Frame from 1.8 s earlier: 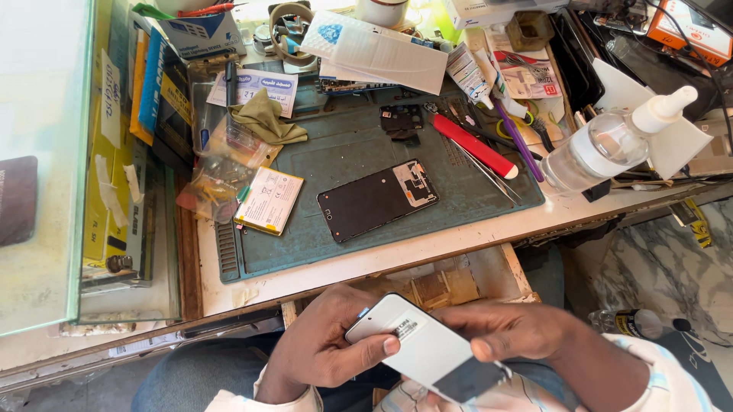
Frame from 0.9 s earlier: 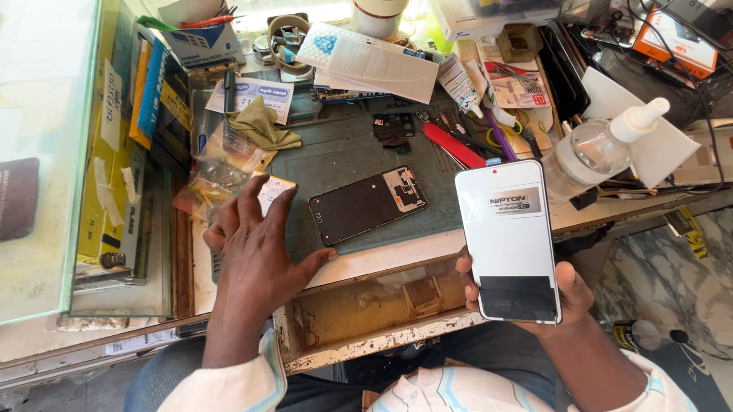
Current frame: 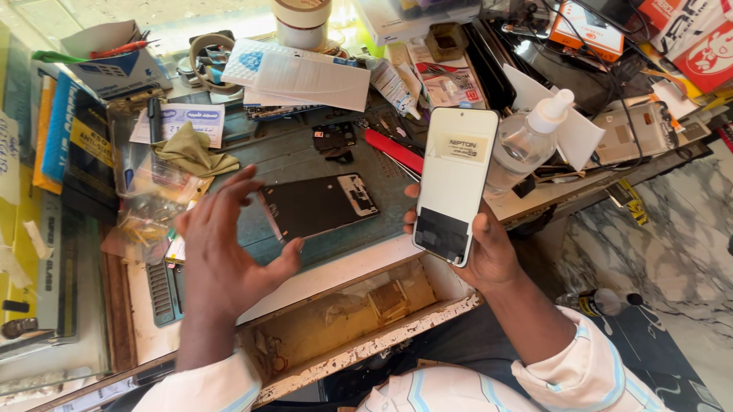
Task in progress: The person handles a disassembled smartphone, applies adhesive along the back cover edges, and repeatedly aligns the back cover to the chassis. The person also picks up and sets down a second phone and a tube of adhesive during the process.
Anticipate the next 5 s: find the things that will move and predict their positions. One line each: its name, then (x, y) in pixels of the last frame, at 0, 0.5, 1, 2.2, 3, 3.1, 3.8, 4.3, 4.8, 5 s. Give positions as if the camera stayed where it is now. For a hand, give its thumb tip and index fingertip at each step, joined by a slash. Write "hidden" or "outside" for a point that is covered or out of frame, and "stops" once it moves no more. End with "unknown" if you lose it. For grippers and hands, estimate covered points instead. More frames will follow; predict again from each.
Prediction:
replacement phone screen panel, black front and white back: (456, 185) (464, 186) (365, 161) (292, 209) (290, 214) (289, 215) (277, 222) (275, 227) (269, 234) (267, 234)
disassembled smartphone chassis: (318, 205) (328, 177) (269, 220) (268, 237) stops
left hand: (298, 245)/(259, 186) (319, 199)/(278, 144) (209, 247)/(203, 177) (205, 255)/(212, 187) (207, 257)/(216, 186) stops
right hand: (486, 219)/(430, 174) (498, 220)/(439, 172) (382, 228)/(368, 164) (321, 270)/(313, 202) (320, 272)/(311, 206) (319, 271)/(310, 205) (305, 281)/(297, 215) (304, 284)/(295, 219) (300, 292)/(291, 224) (298, 293)/(289, 225)

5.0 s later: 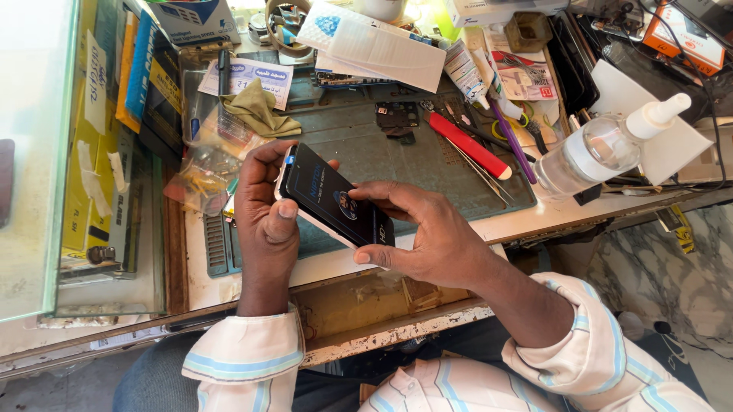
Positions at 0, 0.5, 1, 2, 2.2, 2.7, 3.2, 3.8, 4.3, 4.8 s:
replacement phone screen panel, black front and white back: (336, 199) (331, 203) (328, 205) (309, 206) (311, 207) (312, 207) (309, 200) (336, 207) (337, 216) (337, 220)
disassembled smartphone chassis: (331, 208) (326, 210) (324, 212) (306, 214) (307, 214) (309, 214) (305, 209) (331, 214) (333, 220) (334, 224)
left hand: (287, 210)/(291, 147) (288, 211)/(291, 146) (286, 211)/(288, 147) (226, 187)/(269, 150) (226, 178)/(275, 153) (229, 177)/(280, 154) (229, 172)/(275, 152) (266, 175)/(293, 126) (286, 173)/(309, 137) (296, 174)/(309, 141)
right hand: (357, 263)/(353, 195) (352, 268)/(346, 199) (349, 272)/(341, 201) (357, 264)/(328, 198) (358, 253)/(326, 198) (361, 256)/(326, 198) (375, 251)/(350, 213) (392, 259)/(373, 227) (382, 279)/(365, 250) (380, 279)/(363, 250)

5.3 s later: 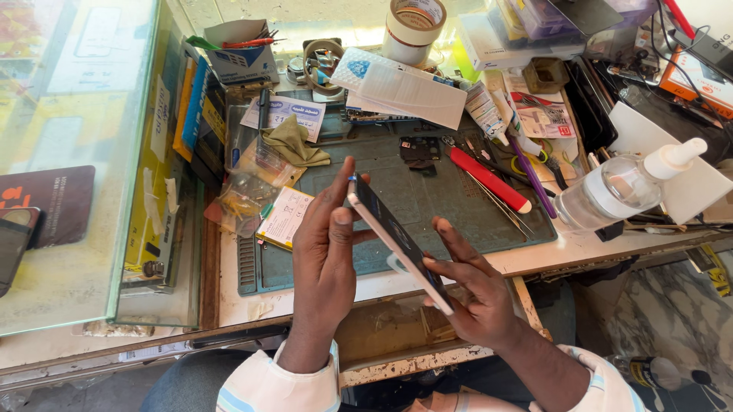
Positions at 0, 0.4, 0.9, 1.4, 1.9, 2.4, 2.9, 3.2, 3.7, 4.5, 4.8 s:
replacement phone screen panel, black front and white back: (401, 240) (403, 262) (400, 285) (400, 283) hidden hidden hidden hidden hidden hidden hidden
disassembled smartphone chassis: (396, 245) (398, 267) (396, 292) (397, 290) (397, 256) (406, 252) (397, 248) (394, 248) (391, 242) (439, 220) (442, 240)
left hand: (340, 210)/(347, 163) (352, 240)/(342, 179) (362, 298)/(364, 233) (381, 295)/(365, 261) (352, 215)/(347, 219) (347, 206)/(355, 224) (344, 204)/(352, 221) (346, 204)/(354, 218) (340, 200)/(349, 212) (373, 224)/(385, 226) (402, 261)/(407, 252)
right hand: (422, 299)/(423, 265) (431, 310)/(428, 281) (425, 311)/(426, 291) (426, 306)/(426, 289) (441, 319)/(425, 272) (461, 304)/(438, 257) (460, 298)/(434, 273) (456, 292)/(437, 290) (455, 277)/(435, 275) (510, 198)/(486, 198) (498, 184)/(477, 195)

